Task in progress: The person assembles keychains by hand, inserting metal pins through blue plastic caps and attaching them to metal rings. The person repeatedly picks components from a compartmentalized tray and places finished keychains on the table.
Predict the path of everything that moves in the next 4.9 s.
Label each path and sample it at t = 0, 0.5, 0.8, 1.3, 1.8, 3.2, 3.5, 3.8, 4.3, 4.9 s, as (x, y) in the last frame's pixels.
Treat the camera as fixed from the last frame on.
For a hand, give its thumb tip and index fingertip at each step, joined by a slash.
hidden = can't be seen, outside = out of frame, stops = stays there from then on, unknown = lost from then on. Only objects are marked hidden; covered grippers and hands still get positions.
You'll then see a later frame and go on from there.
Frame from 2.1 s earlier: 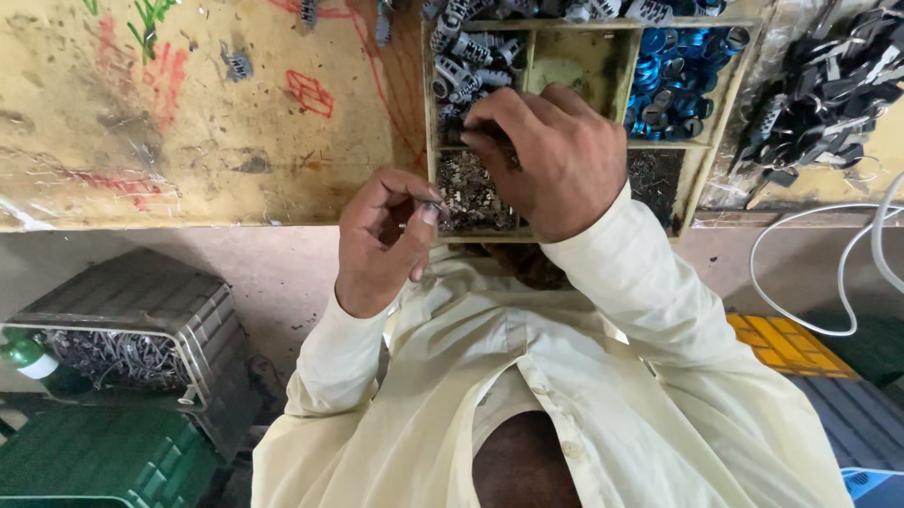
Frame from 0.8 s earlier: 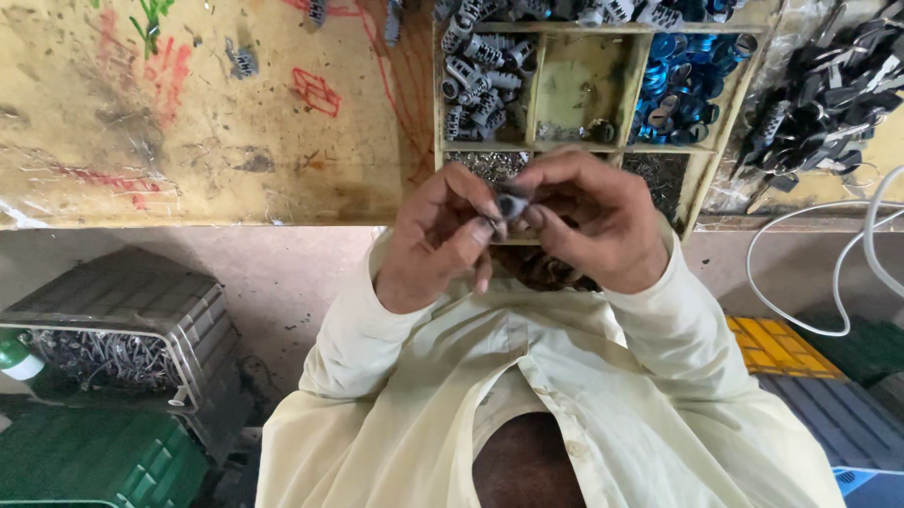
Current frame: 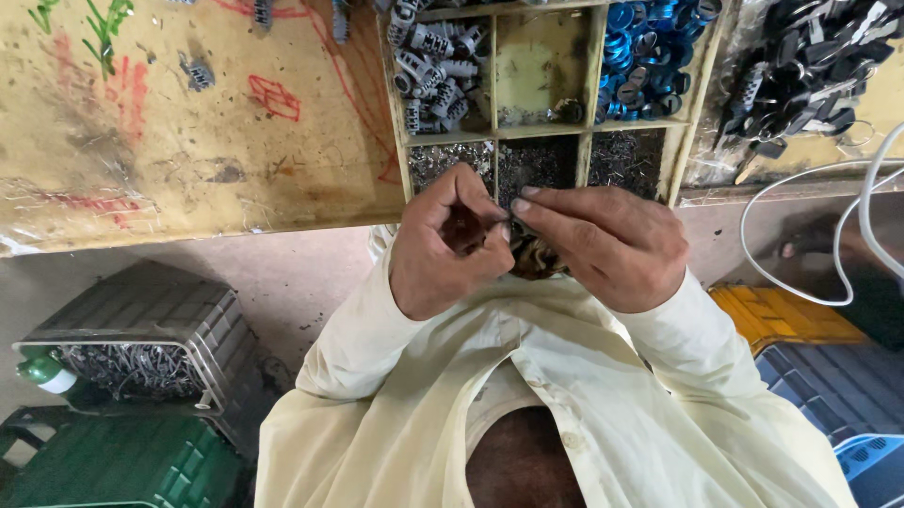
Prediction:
grey lock cylinder: (513, 223) (565, 247) (525, 224) (568, 240) (563, 246) (571, 224) (532, 236) (550, 252) hidden hidden
blue lock cap: hidden hidden hidden (596, 226) (565, 250) (590, 227) (553, 235) (565, 254) hidden hidden
bunch of black-headed keys: (749, 113) (749, 113) (749, 113) (749, 113) (749, 113) (675, 204) (642, 213) (610, 225) (825, 134) (786, 95)
left hand: (502, 244)/(484, 222) (551, 263)/(552, 243) (521, 250)/(523, 219) (554, 256)/(581, 227) (560, 258)/(578, 228) (574, 242)/(591, 217) (548, 252)/(549, 225) (547, 263)/(552, 242) (541, 225)/(546, 175) (463, 203)/(453, 181)
right hand: (549, 220)/(527, 204) (545, 245)/(578, 235) (611, 169)/(615, 160) (585, 242)/(632, 237) (583, 258)/(587, 247) (658, 222)/(653, 226) (618, 265)/(618, 256) (591, 286)/(597, 271) (745, 178)/(796, 140) (530, 195)/(533, 181)

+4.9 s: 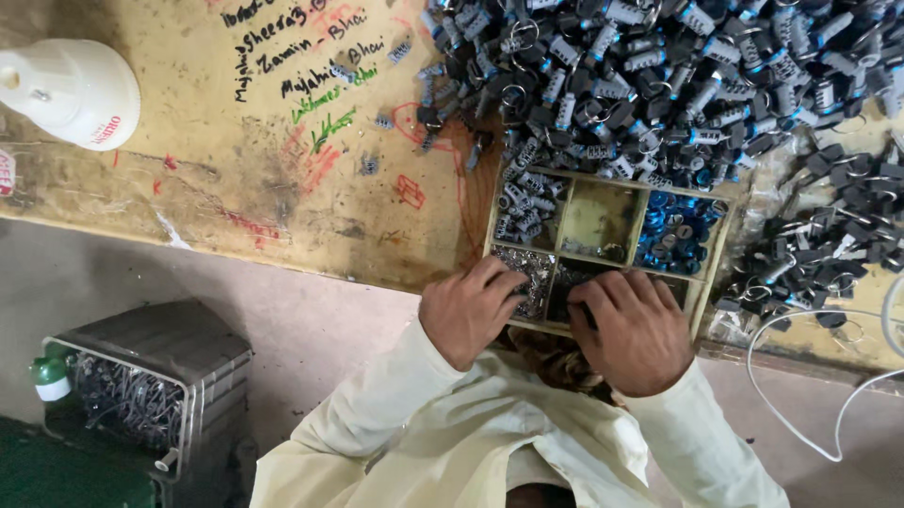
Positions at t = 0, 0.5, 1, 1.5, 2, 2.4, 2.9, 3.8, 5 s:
left hand: (521, 304)/(518, 285) (519, 296)/(513, 284) (532, 308)/(532, 292) (523, 318)/(515, 298) (560, 327)/(572, 315) (572, 324)/(583, 314) (567, 341)/(571, 322) (612, 349)/(620, 344) (639, 353)/(642, 346)
right hand: (575, 311)/(580, 299) (574, 317)/(573, 300) (570, 321)/(573, 305) (569, 321)/(579, 309) (585, 337)/(588, 324) (594, 339)/(596, 330) (597, 339)/(618, 327) (659, 361)/(666, 353) (651, 357)/(681, 347)

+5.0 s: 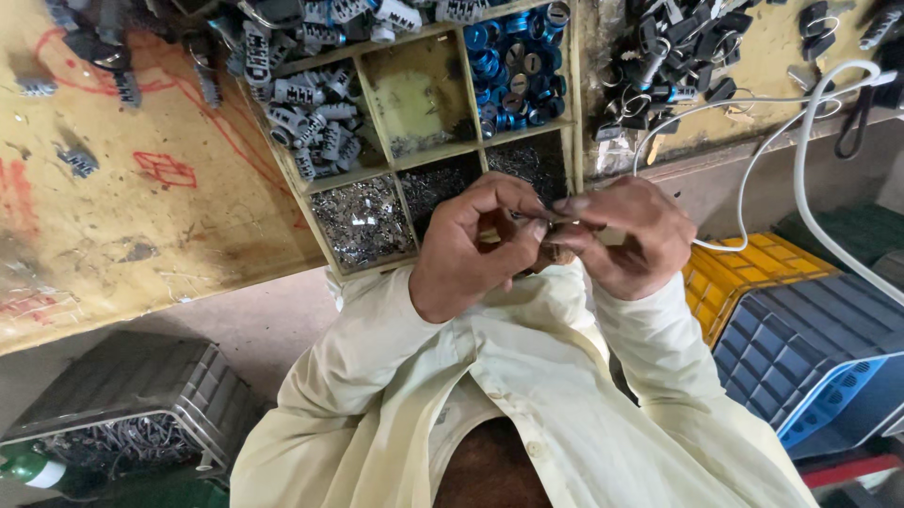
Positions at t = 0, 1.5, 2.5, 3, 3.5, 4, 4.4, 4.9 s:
bunch of black-headed keys: (647, 87) (647, 87) (647, 87) (647, 87) (647, 87) (647, 87) (647, 87) (668, 127)
grey lock cylinder: hidden hidden (449, 236) (451, 254) (483, 220) (485, 225) (499, 259) (560, 203)
blue lock cap: hidden hidden hidden hidden (521, 177) (499, 225) (509, 262) (580, 202)
left hand: (538, 233)/(539, 221) (331, 251)/(325, 238) (455, 260)/(427, 238) (440, 271)/(448, 226) (477, 254)/(480, 193) (475, 249)/(476, 206) (505, 286)/(506, 247) (563, 223)/(577, 184)
right hand: (554, 229)/(579, 207) (316, 100)/(305, 80) (489, 237)/(460, 226) (462, 262)/(467, 250) (536, 169)/(543, 152) (525, 228)/(527, 213) (524, 271)/(517, 237) (658, 157)/(702, 128)

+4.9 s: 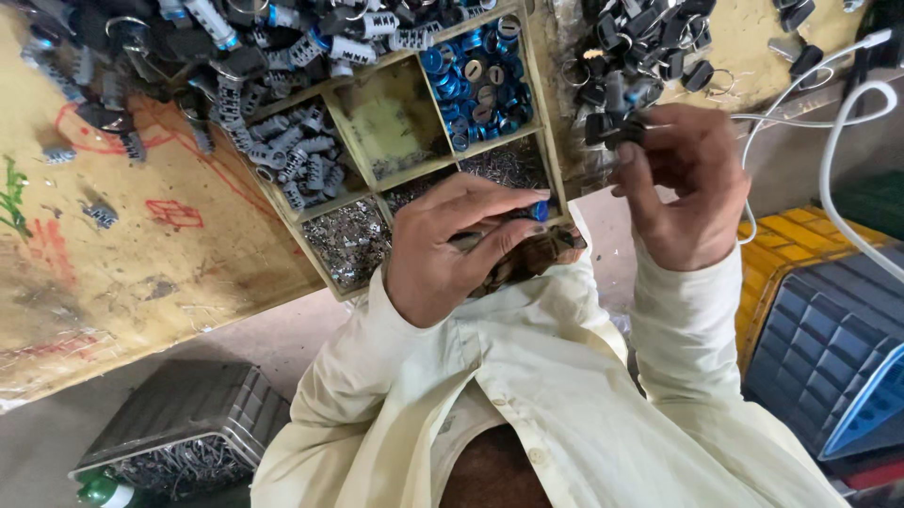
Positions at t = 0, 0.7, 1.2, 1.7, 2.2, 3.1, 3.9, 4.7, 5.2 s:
bunch of black-headed keys: (621, 124) (528, 183) (622, 72) stops
left hand: (526, 233)/(534, 193) (529, 226)/(548, 217) (375, 269)/(360, 251) (367, 305)/(351, 293) (350, 265)/(338, 253) (379, 298)/(376, 283) (430, 273)/(435, 252) (436, 278)/(434, 260) (458, 239)/(485, 234)
right hand: (623, 153)/(663, 118) (552, 249)/(591, 207) (597, 147)/(612, 132) (432, 251)/(425, 233) (434, 240)/(421, 233) (466, 240)/(462, 232) (471, 262)/(473, 249) (519, 195)/(518, 189) (489, 242)/(497, 236)

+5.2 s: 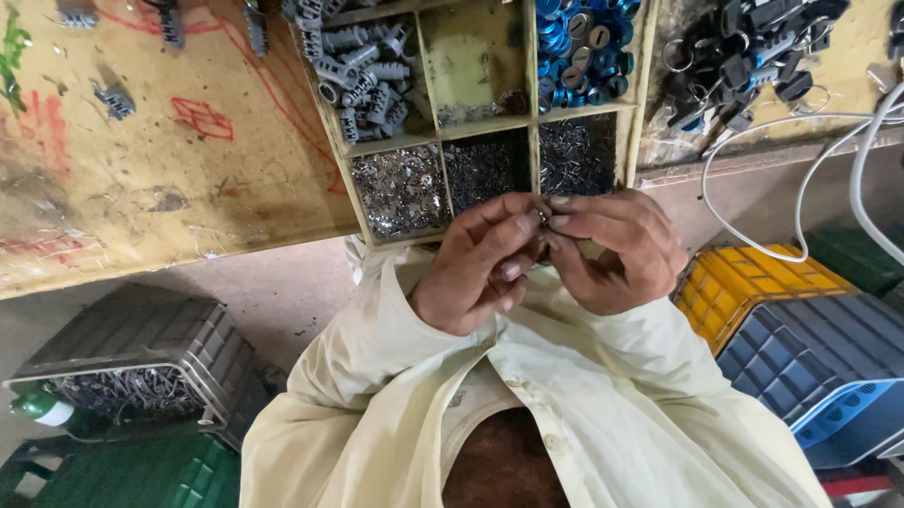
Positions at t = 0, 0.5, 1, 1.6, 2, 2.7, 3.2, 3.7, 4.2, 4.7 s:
grey lock cylinder: hidden hidden hidden hidden hidden (505, 242) (516, 244) (487, 235) (488, 256) (505, 218)
left hand: (523, 214)/(549, 215) (511, 213)/(535, 210) (488, 244)/(491, 230) (479, 230)/(485, 215) (420, 264)/(422, 243) (470, 271)/(473, 254) (492, 260)/(477, 244) (490, 241)/(467, 226) (472, 271)/(488, 234) (497, 250)/(503, 201)
right hand: (552, 225)/(571, 220) (542, 211)/(562, 208) (512, 230)/(530, 227) (503, 228)/(521, 220) (456, 275)/(456, 253) (513, 242)/(513, 225) (529, 239)/(527, 224) (519, 237)/(506, 229) (498, 265)/(523, 270) (596, 116)/(606, 99)

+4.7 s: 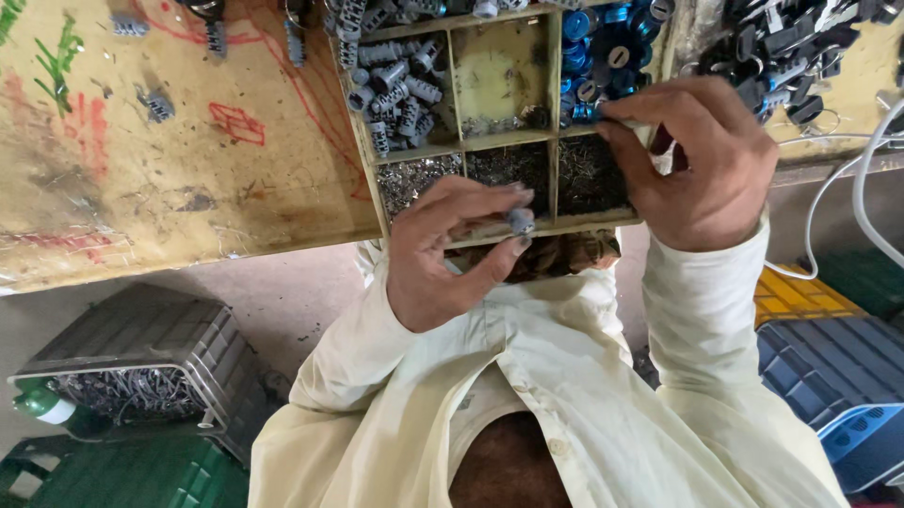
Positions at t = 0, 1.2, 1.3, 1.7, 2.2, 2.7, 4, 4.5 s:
bunch of black-headed keys: (756, 82) (756, 82) (756, 82) (744, 140) (652, 205) (635, 217) (720, 100) (720, 100)
grey lock cylinder: (520, 220) (525, 270) (547, 259) (593, 231) (587, 234) (574, 239) hidden hidden
blue lock cap: (599, 110) (539, 272) (563, 262) (609, 235) (605, 238) (593, 242) hidden hidden
left hand: (511, 252)/(518, 204) (529, 303)/(537, 265) (549, 280)/(559, 247) (592, 253)/(607, 219) (587, 251)/(604, 225) (574, 258)/(588, 233) (428, 233)/(417, 219) (411, 228)/(410, 207)
right hand: (609, 125)/(620, 108) (562, 276)/(570, 255) (580, 270)/(587, 248) (728, 143)/(762, 137) (661, 244)/(709, 224) (639, 253)/(686, 236) (516, 215)/(517, 196) (490, 207)/(485, 188)

